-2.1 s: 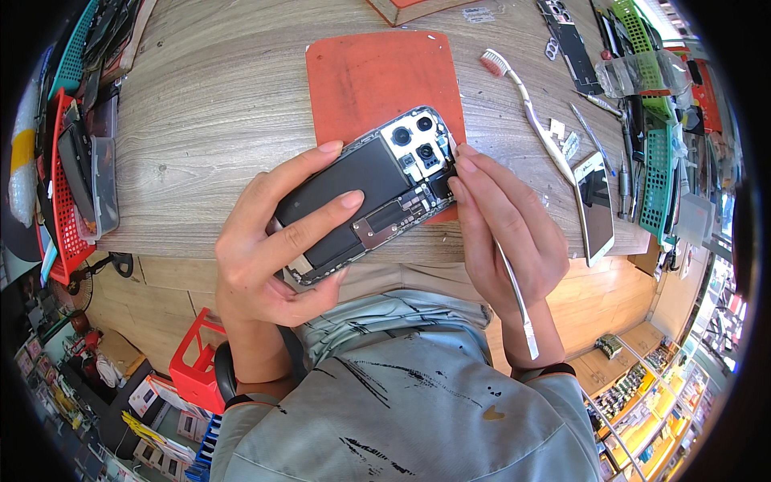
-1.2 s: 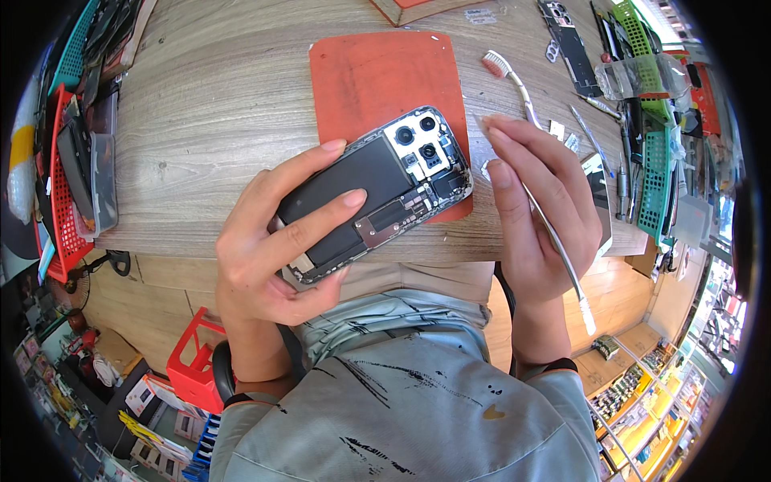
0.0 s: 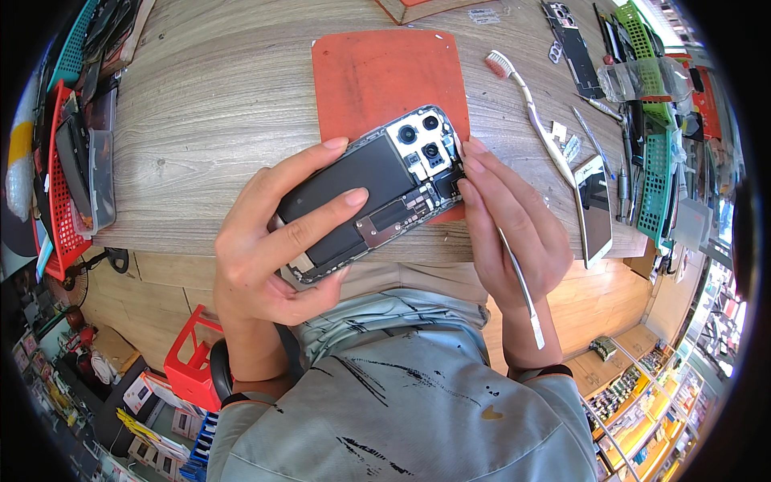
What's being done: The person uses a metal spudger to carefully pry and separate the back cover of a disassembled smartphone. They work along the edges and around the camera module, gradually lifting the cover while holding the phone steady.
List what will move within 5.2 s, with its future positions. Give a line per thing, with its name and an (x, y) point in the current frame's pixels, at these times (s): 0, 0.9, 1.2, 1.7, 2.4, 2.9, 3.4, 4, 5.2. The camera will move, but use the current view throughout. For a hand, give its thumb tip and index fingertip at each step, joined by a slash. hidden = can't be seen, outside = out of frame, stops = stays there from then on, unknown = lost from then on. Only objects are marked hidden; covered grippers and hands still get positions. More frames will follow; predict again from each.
opened smartphone with exposed battery: (371, 194) (370, 201) (370, 194) (369, 194) (369, 194) (369, 195) (370, 195) (338, 170) (358, 176)
metal spudger: (504, 241) (551, 219) (548, 237) (520, 248) (507, 247) (505, 250) (574, 234) (553, 253) (555, 246)
left hand: (325, 268)/(357, 193) (325, 272)/(358, 198) (326, 269)/(359, 194) (331, 267)/(360, 193) (332, 267)/(362, 193) (333, 267)/(360, 191) (328, 266)/(357, 192) (353, 232)/(326, 171) (416, 262)/(380, 223)
right hand: (461, 187)/(469, 155) (499, 156)/(492, 126) (479, 182)/(491, 151) (456, 181)/(474, 157) (451, 174)/(468, 150) (458, 166)/(471, 148) (520, 172)/(537, 158) (503, 204)/(514, 192) (508, 208)/(515, 195)

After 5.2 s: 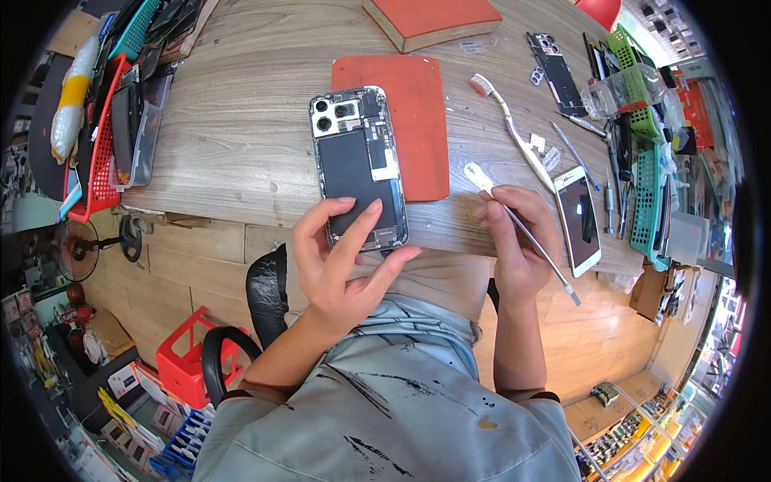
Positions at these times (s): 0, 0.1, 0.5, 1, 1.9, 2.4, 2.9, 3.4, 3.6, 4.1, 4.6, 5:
opened smartphone with exposed battery: (358, 166) (358, 167) (359, 169) (359, 169) (365, 166) (371, 166) (416, 198) (422, 198) (424, 190) (355, 210) (233, 219) (215, 260)
metal spudger: (532, 241) (535, 240) (517, 315) (472, 336) (420, 268) (484, 273) (509, 250) (525, 252) (531, 254) (477, 271) (475, 308) (447, 313)
left hand: (405, 254)/(373, 206) (404, 261)/(368, 210) (384, 286)/(350, 259) (372, 304)/(353, 296) (355, 244)/(353, 236) (365, 234)/(376, 224) (382, 280)/(399, 258) (362, 281)/(390, 269) (335, 270)/(369, 281) (330, 242)/(374, 187) (209, 250)/(304, 179) (222, 312)/(303, 206)
right hand: (488, 206)/(493, 193) (489, 209)/(493, 196) (455, 296)/(449, 283) (408, 334)/(401, 322) (341, 293)/(381, 226) (409, 261)/(430, 222) (433, 217)/(436, 184) (446, 207)/(446, 176) (451, 205)/(452, 168) (377, 234)/(382, 185) (420, 282)/(413, 271) (368, 295)/(379, 282)

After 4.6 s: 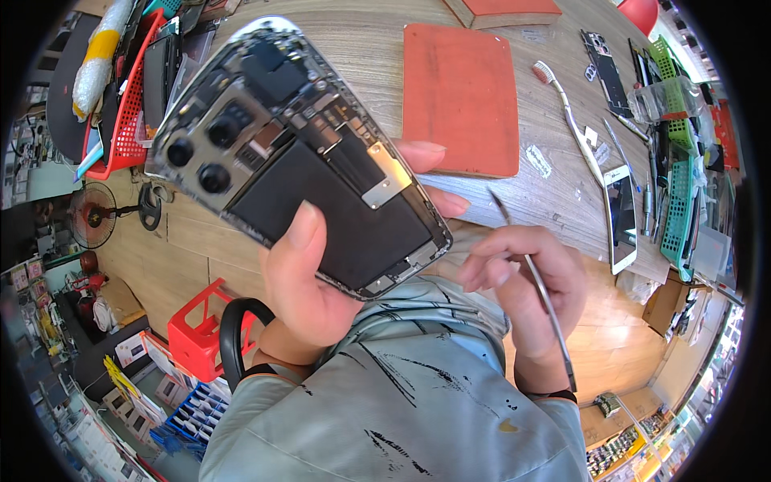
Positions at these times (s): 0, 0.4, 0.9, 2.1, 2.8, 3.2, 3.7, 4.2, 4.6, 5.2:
opened smartphone with exposed battery: (307, 163) (287, 204) (286, 227) (296, 244) (317, 271) (302, 260) (340, 199) (372, 127) (384, 102) (381, 108)
metal spudger: (542, 289) (512, 293) (512, 290) (519, 286) (490, 307) (535, 273) (564, 273) (484, 251) (484, 252) (474, 256)
left hand: (269, 199)/(383, 134) (286, 275)/(378, 163) (296, 295)/(378, 166) (282, 338)/(346, 182) (367, 324)/(386, 186) (341, 299)/(340, 165) (300, 306)/(268, 135) (313, 263)/(257, 133) (320, 264)/(275, 122) (314, 266)/(271, 126)
right hand: (489, 259)/(483, 246) (432, 269)/(444, 256) (444, 258)/(444, 256) (452, 258)/(456, 245) (453, 248)/(456, 242) (494, 221)/(502, 218) (543, 258)/(517, 195) (448, 235)/(450, 197) (445, 233)/(437, 208) (445, 235)/(436, 210)

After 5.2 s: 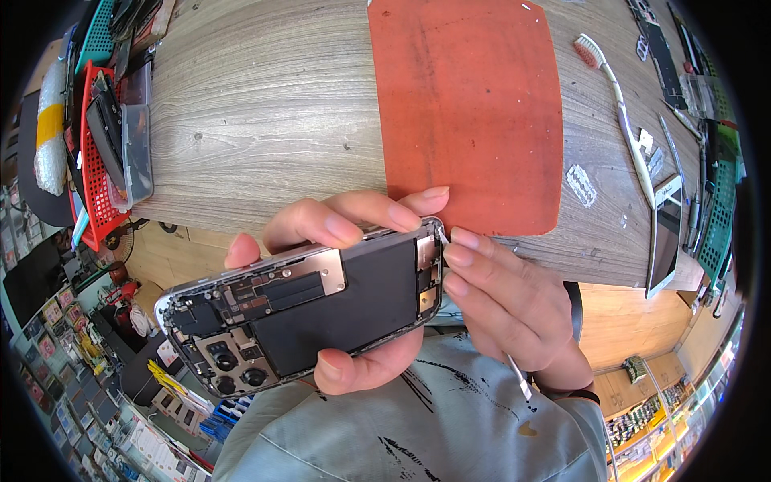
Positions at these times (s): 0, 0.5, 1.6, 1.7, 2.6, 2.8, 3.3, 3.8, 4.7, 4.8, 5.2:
metal spudger: (489, 328) (476, 326) (473, 328) (471, 329) (482, 330) (485, 330) (484, 327) (483, 328) (492, 329) stops
left hand: (299, 393)/(203, 242) (304, 393)/(201, 250) (303, 392)/(204, 251) (303, 392)/(202, 251) (303, 390)/(205, 253) (301, 390)/(204, 252) (304, 392)/(204, 254) stops
right hand: (458, 293)/(446, 272) (465, 279)/(449, 270) (449, 280)/(444, 265) (449, 279)/(443, 264) (453, 284)/(451, 266) (456, 283)/(451, 267) (456, 286)/(444, 270) (463, 281)/(447, 266) (454, 284)/(448, 268) stops

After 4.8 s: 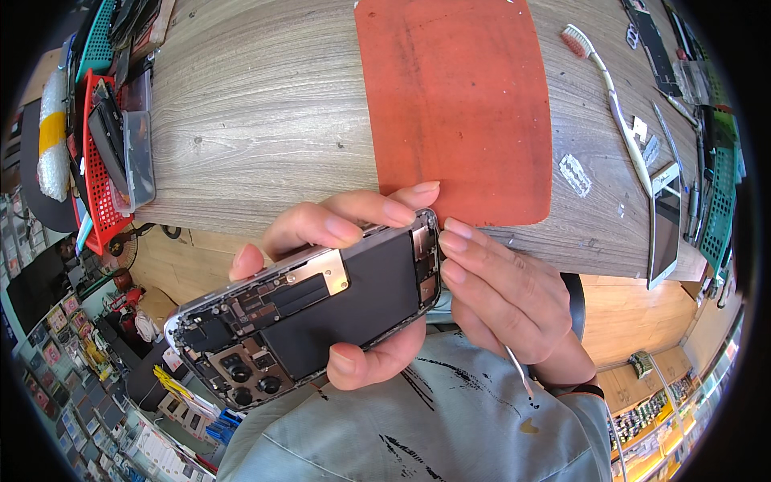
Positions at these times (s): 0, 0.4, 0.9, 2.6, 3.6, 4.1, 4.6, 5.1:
metal spudger: (490, 322) (490, 321) (492, 320) (478, 332) (476, 322) (487, 320) stops
right hand: (452, 277)/(444, 259) (454, 281)/(442, 260) (457, 273)/(446, 256) (451, 281)/(447, 260) (448, 276)/(443, 252) (455, 268)/(447, 249) (463, 265)/(451, 252) (452, 265)/(443, 249)

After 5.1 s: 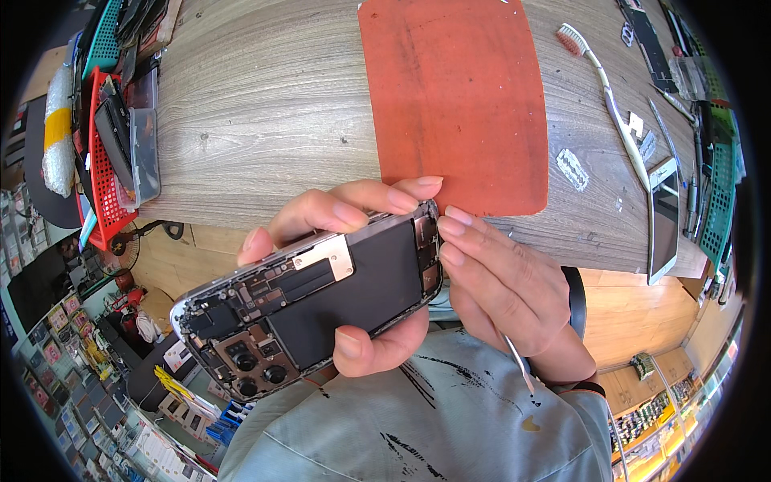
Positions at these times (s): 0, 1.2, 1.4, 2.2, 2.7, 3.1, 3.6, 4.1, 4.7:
metal spudger: (489, 308) (485, 309) (490, 309) (488, 310) (481, 312) (475, 309) (498, 309) (496, 307) (489, 290)
left hand: (309, 368)/(208, 241) (312, 371)/(214, 241) (310, 366)/(212, 238) (311, 369)/(213, 241) (311, 365)/(212, 239) (313, 370)/(210, 241) (313, 370)/(215, 234) (314, 367)/(213, 231) (310, 363)/(214, 226)
right hand: (453, 258)/(443, 241) (459, 260)/(449, 239) (459, 257)/(450, 239) (456, 261)/(448, 238) (451, 267)/(447, 241) (460, 258)/(445, 241) (459, 254)/(449, 237) (458, 254)/(445, 237) (465, 246)/(455, 231)

